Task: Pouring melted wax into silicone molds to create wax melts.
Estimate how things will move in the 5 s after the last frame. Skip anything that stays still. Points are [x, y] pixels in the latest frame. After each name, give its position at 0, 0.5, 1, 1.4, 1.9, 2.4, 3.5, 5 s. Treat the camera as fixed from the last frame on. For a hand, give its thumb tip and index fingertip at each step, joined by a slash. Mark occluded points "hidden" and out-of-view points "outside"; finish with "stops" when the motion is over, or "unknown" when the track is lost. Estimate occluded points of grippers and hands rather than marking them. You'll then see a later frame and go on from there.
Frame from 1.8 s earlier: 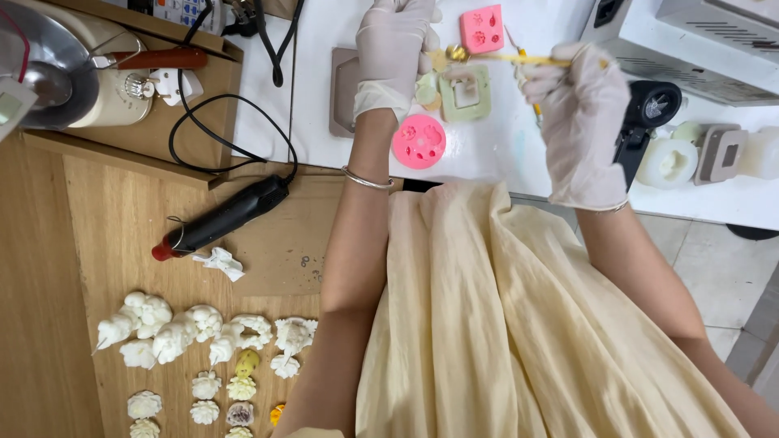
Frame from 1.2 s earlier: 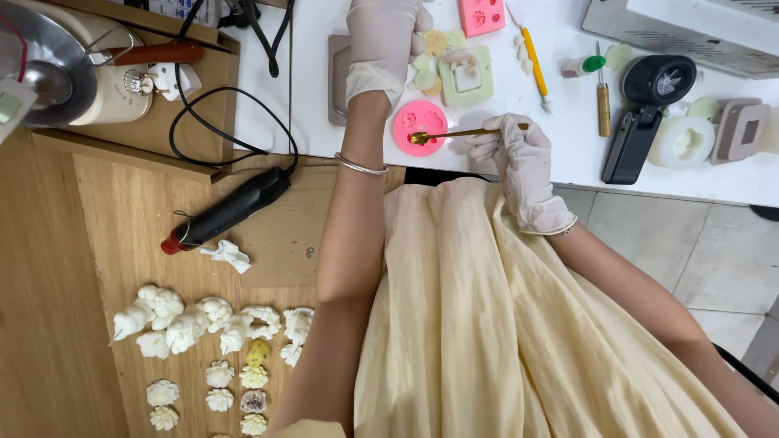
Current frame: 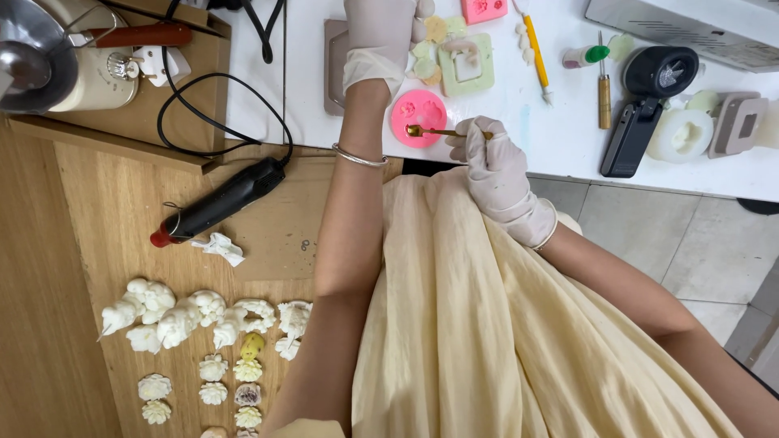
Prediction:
long gold spoon: [448, 133] [439, 139] [426, 137] [444, 117] hidden hidden [461, 114] hidden
left hand: outside/[419, 12] outside/[419, 13] outside/[419, 16] outside/[420, 9] outside outside outside outside
right hand: [472, 132]/[468, 127] [458, 149]/[456, 139] [435, 144]/[439, 135] [473, 108]/[468, 109] outside outside [506, 90]/[489, 102] unknown

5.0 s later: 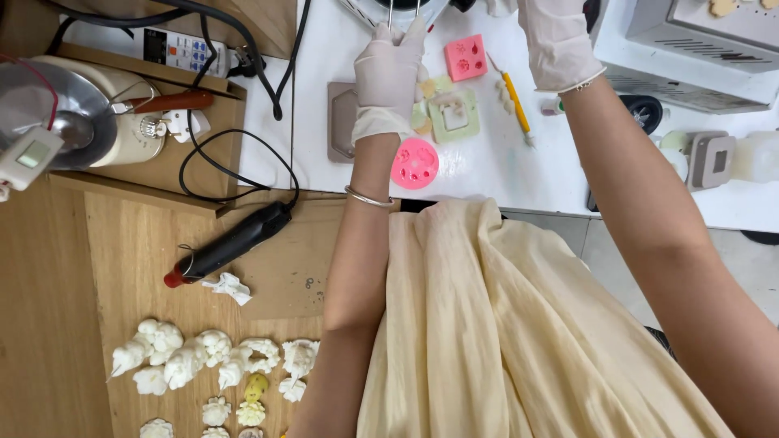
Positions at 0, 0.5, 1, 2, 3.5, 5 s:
long gold spoon: hidden hidden hidden [466, 158] [444, 188] hidden
left hand: [419, 19]/[411, 48] [420, 19]/[409, 50] [412, 21]/[415, 44] [408, 53]/[416, 66] [410, 68]/[408, 85] [403, 39]/[407, 55]

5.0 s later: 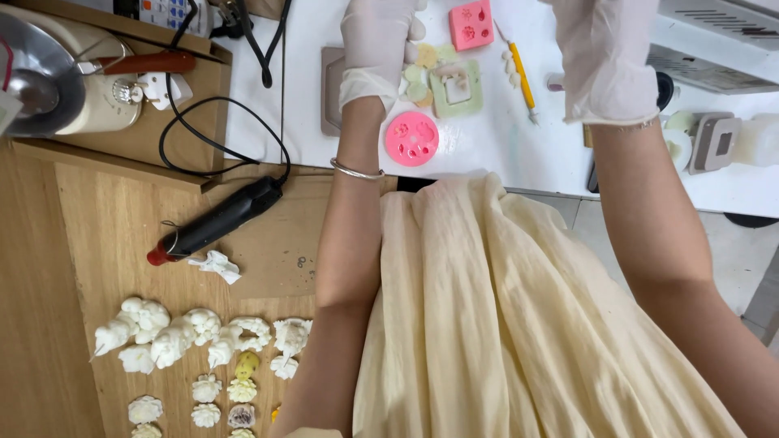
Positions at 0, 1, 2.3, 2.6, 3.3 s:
long gold spoon: hidden [461, 149] hidden hidden [493, 115]
left hand: outside/[413, 15] [413, 32]/[408, 53] outside/[409, 10] outside/[409, 11] [409, 14]/[413, 34]
right hand: outside/[593, 6] [494, 153]/[487, 148] unknown

